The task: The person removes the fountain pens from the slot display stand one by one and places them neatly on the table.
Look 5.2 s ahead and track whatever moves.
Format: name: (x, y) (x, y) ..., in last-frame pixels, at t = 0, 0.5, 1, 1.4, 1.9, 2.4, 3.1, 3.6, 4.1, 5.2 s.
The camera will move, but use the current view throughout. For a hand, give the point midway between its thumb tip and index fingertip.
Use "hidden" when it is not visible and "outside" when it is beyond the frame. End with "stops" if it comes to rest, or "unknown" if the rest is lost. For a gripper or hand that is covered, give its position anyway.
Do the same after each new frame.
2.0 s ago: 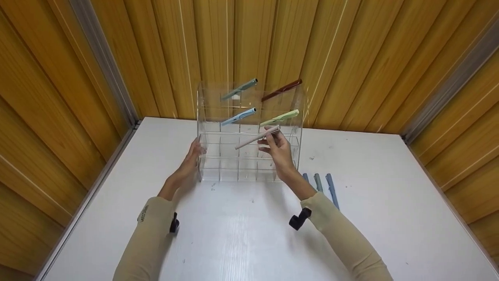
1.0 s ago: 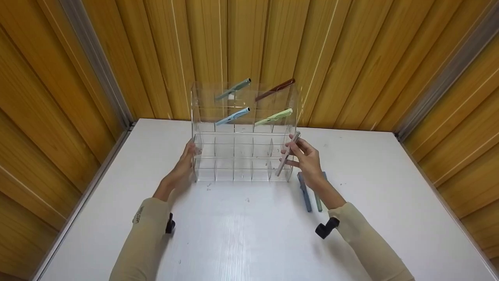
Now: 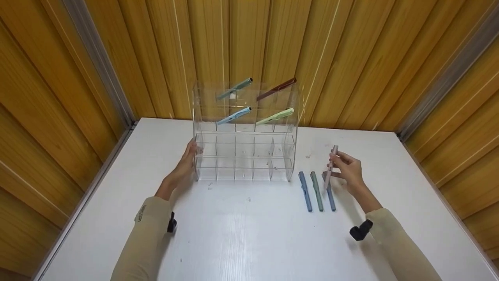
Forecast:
pale pinkish-beige fountain pen: (330, 168) (338, 180) (340, 187) (341, 190) (341, 192) (340, 192) (340, 194) (340, 194) (340, 194) hidden
right hand: (335, 156) (340, 167) (340, 175) (341, 177) (340, 180) (340, 180) (342, 171) (320, 159) (300, 140) (289, 116)

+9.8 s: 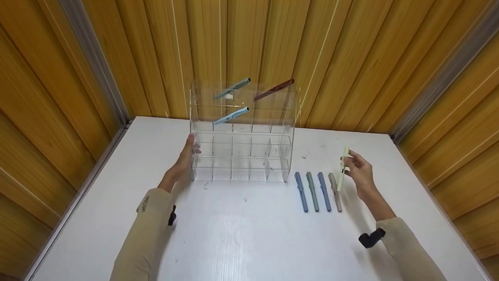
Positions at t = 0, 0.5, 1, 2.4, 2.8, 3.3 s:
light lime-green fountain pen: (343, 169) (342, 179) (342, 187) (343, 194) stops
right hand: (351, 156) (348, 167) (345, 175) (346, 176) (331, 162) (309, 144)

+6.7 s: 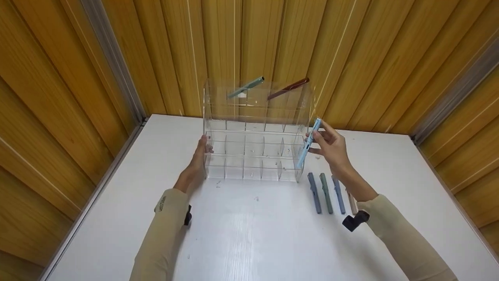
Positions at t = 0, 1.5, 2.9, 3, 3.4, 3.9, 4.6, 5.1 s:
light sky-blue fountain pen: (309, 143) (352, 169) (369, 194) stops
right hand: (319, 127) (358, 156) (370, 182) (370, 183) (369, 186) (369, 185) (375, 167) (340, 147)

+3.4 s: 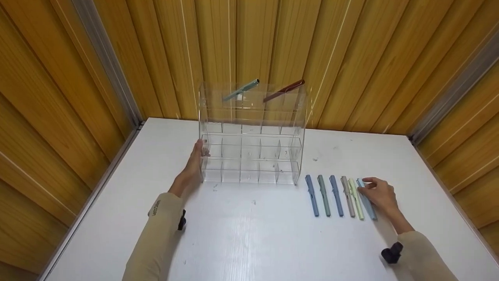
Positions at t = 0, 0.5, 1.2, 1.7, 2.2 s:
right hand: (367, 188) (367, 187) (372, 169) (337, 148) (310, 124)

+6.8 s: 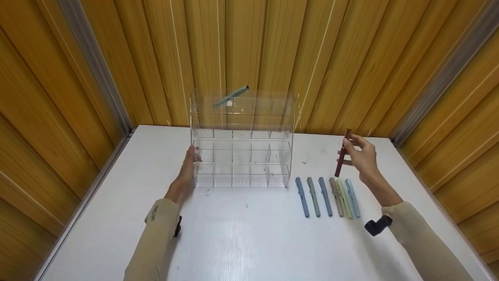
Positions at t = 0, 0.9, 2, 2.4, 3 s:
dark red fountain pen: (343, 153) (362, 181) (361, 195) stops
right hand: (347, 139) (366, 169) (364, 185) stops

